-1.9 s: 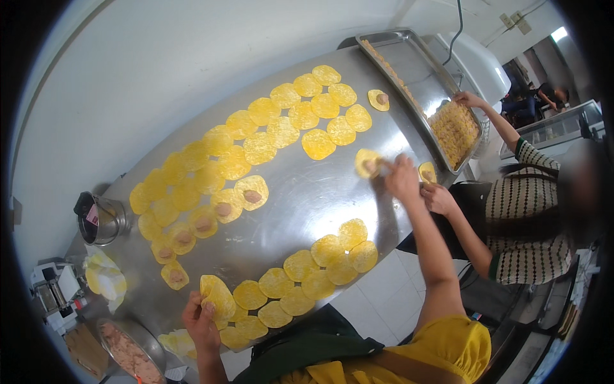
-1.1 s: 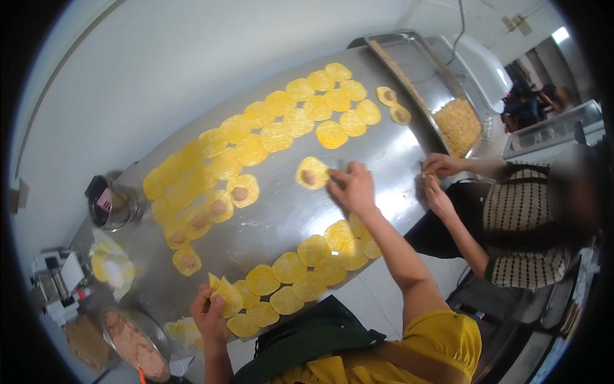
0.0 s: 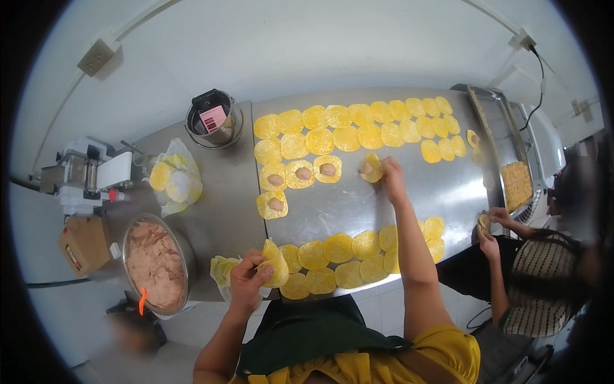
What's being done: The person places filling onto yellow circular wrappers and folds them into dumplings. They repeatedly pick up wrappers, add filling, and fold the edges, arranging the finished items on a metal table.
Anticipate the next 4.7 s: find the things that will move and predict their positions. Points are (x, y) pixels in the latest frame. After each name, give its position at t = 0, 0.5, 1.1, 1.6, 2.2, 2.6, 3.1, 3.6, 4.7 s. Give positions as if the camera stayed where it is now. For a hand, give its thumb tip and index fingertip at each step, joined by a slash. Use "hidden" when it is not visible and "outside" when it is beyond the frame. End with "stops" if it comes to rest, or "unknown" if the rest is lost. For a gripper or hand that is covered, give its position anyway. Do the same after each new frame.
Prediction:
thin stack of yellow wrappers: (273, 264) (312, 231) (325, 243) (228, 316) (257, 305) (365, 251) (327, 276) (241, 311) (303, 265)
yellow wrapper with filling: (371, 169) (444, 146) (469, 114) stops
yellow wrapper with filling: (328, 169) (328, 169) (328, 169) (328, 169) (391, 183) (479, 183) stops
yellow round wrapper: (300, 174) (300, 174) (300, 174) (300, 174) (300, 174) (300, 174) (300, 174) (300, 174) (420, 176)
left hand: (271, 270)/(270, 264) (303, 236)/(303, 232) (318, 253)/(318, 246) (229, 320)/(226, 316) (253, 306)/(252, 301) (356, 260)/(355, 252) (320, 287)/(318, 281) (240, 314)/(237, 311) (297, 271)/(297, 266)
right hand: (382, 166)/(379, 163) (456, 147)/(449, 140) (416, 151)/(418, 145) (346, 170)/(350, 169) (404, 179)/(399, 177) (487, 186)/(484, 181) (340, 179)/(341, 176) (317, 175)/(323, 173) (427, 179)/(425, 177)

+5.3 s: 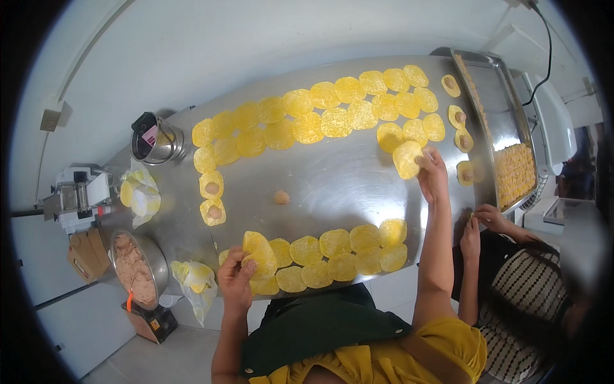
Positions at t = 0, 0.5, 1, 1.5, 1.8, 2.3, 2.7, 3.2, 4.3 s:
thin stack of yellow wrappers: (258, 254) (245, 271) (224, 285) (256, 255) (262, 252) (222, 282) (197, 320) (196, 316) (273, 282)
yellow round wrapper: (408, 159) (450, 161) (442, 175) (439, 178) (467, 196) hidden hidden hidden hidden
lump of pink meat filling: (282, 197) (282, 197) (315, 187) hidden hidden hidden hidden hidden hidden
yellow wrapper with filling: (211, 185) (211, 185) (211, 185) (211, 185) (211, 185) (211, 185) (212, 187) (282, 194) (470, 200)
left hand: (253, 265)/(252, 259) (238, 277)/(237, 270) (217, 285)/(216, 279) (245, 261)/(245, 254) (252, 258)/(253, 251) (222, 290)/(221, 285) (198, 324)/(196, 320) (192, 317)/(191, 312) (270, 290)/(269, 281)
right hand: (419, 156)/(424, 147) (446, 159)/(454, 150) (328, 186)/(325, 178) (435, 188)/(440, 182) (471, 198)/(476, 194) (428, 176)/(431, 163) (232, 177)/(238, 169) (305, 179)/(301, 179) (436, 177)/(437, 170)

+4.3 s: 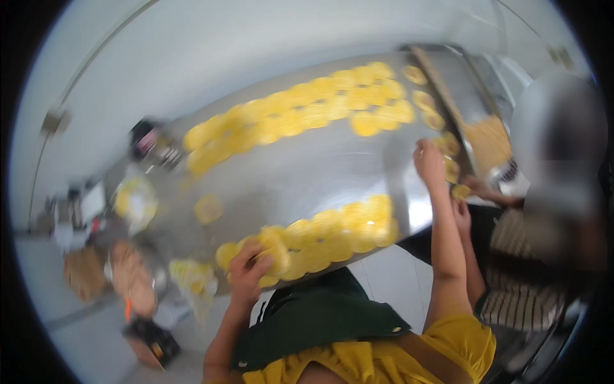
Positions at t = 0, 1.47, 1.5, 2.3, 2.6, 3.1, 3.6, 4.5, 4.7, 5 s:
small steel pail holding a phone with pink label: (154, 145) (154, 145) (154, 145) (154, 143) (159, 139) (162, 137) (158, 138) (165, 210) (172, 227) (167, 233)
thin stack of yellow wrappers: (272, 253) (255, 286) (250, 288) (131, 330) (131, 326) (133, 324) (134, 323) (171, 358) (182, 366) (186, 370)
left hand: (269, 262)/(268, 253) (252, 295)/(248, 289) (246, 295)/(242, 290) (130, 337)/(129, 333) (130, 332)/(128, 327) (130, 329)/(129, 325) (132, 329)/(130, 324) (170, 365)/(167, 359) (180, 373)/(177, 367) (183, 376)/(181, 372)
right hand: (411, 152)/(412, 147) (415, 163)/(419, 157) (396, 157)/(399, 151) (166, 132)/(172, 139) (176, 131)/(177, 135) (175, 128)/(179, 136) (167, 133)/(179, 145) (181, 197)/(184, 199) (187, 214)/(190, 216) (178, 223)/(190, 228)

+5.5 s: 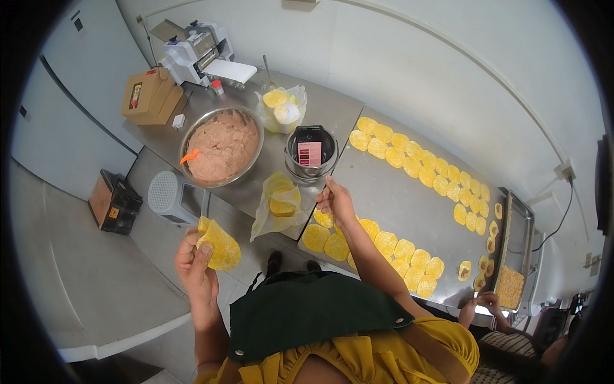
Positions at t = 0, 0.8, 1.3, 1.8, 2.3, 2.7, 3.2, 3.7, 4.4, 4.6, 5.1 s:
small steel pail holding a phone with pink label: (311, 154) (310, 152) (308, 132) (218, 76) (199, 99) stops
thin stack of yellow wrappers: (219, 245) (227, 283) (214, 284) (145, 227) (130, 209) (133, 196) (159, 165) (280, 184) (355, 195) (308, 184) (277, 185)
plain yellow round wrapper: hidden hidden hidden hidden hidden hidden hidden hidden (371, 210) (364, 182) (367, 159)
left hand: (207, 246)/(208, 238) (215, 286)/(215, 282) (204, 285)/(205, 284) (138, 227)/(139, 229) (125, 208)/(127, 210) (129, 197)/(130, 197) (156, 171)/(156, 162) (285, 179)/(283, 181) (344, 193)/(350, 197) (300, 180)/(308, 183) (270, 178)/(281, 186)
right hand: (330, 176)/(327, 193) (320, 155)/(321, 178) (327, 133)/(329, 145) (233, 74)/(236, 82) (211, 96)/(213, 101) (215, 99)/(217, 103) (215, 97)/(226, 106) (295, 198)/(297, 188) (376, 208)/(374, 204) (381, 186)/(382, 183) (367, 169)/(372, 168)

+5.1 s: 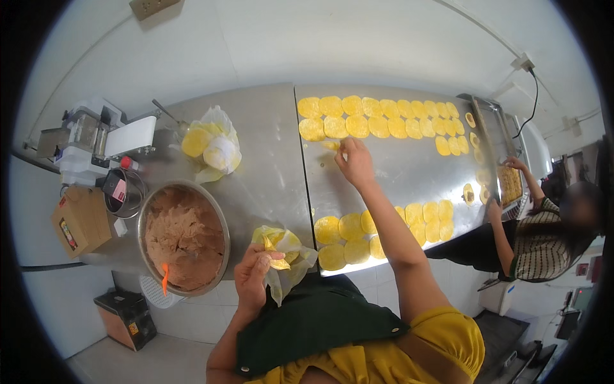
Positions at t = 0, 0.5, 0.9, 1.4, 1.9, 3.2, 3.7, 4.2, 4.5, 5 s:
thin stack of yellow wrappers: (276, 259) (278, 244) (301, 183) (340, 177) (310, 191) (313, 180) (349, 171) (334, 178) (345, 175) (372, 164)
plain yellow round wrapper: (331, 146) (316, 155) stops
left hand: (264, 259)/(279, 256) (269, 244)/(281, 241) (299, 189)/(293, 178) (330, 181)/(325, 172) (298, 191)/(297, 180) (305, 180)/(300, 174) (342, 173)/(337, 166) (321, 178)/(322, 168) (339, 170)/(336, 164) (364, 165)/(363, 157)
right hand: (337, 158)/(342, 154) (321, 160)/(318, 153) (319, 162)/(314, 161) (348, 173)/(344, 170) (348, 145)/(346, 143) (344, 156)/(341, 150) (358, 167)/(353, 164) (369, 143)/(368, 139) (370, 146)/(368, 143) (381, 157)/(378, 153)

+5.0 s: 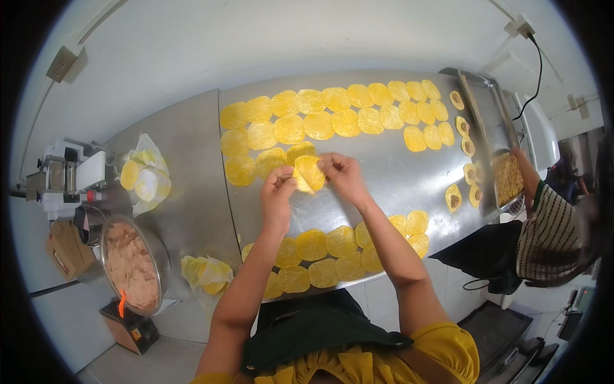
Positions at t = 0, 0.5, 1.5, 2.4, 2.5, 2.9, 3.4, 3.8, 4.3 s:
thin stack of yellow wrappers: (303, 179) (295, 183) (329, 176) (322, 188) (327, 184) (386, 158) (383, 142) (380, 147) hidden
plain yellow round wrapper: (311, 171) (328, 155) stops
left hand: (292, 181)/(290, 171) (284, 180)/(286, 170) (330, 184)/(328, 175) (305, 181)/(314, 174) (312, 177)/(321, 171) (351, 183)/(353, 165) (351, 183)/(352, 165) (342, 191)/(346, 179) (187, 306)/(187, 302)
right hand: (319, 166)/(317, 161) (337, 143)/(340, 136) (338, 179)/(332, 183) (361, 141)/(364, 128) (354, 153)/(356, 143) (389, 152)/(386, 148) (378, 148)/(378, 144) (364, 148)/(365, 140) (211, 275)/(209, 273)

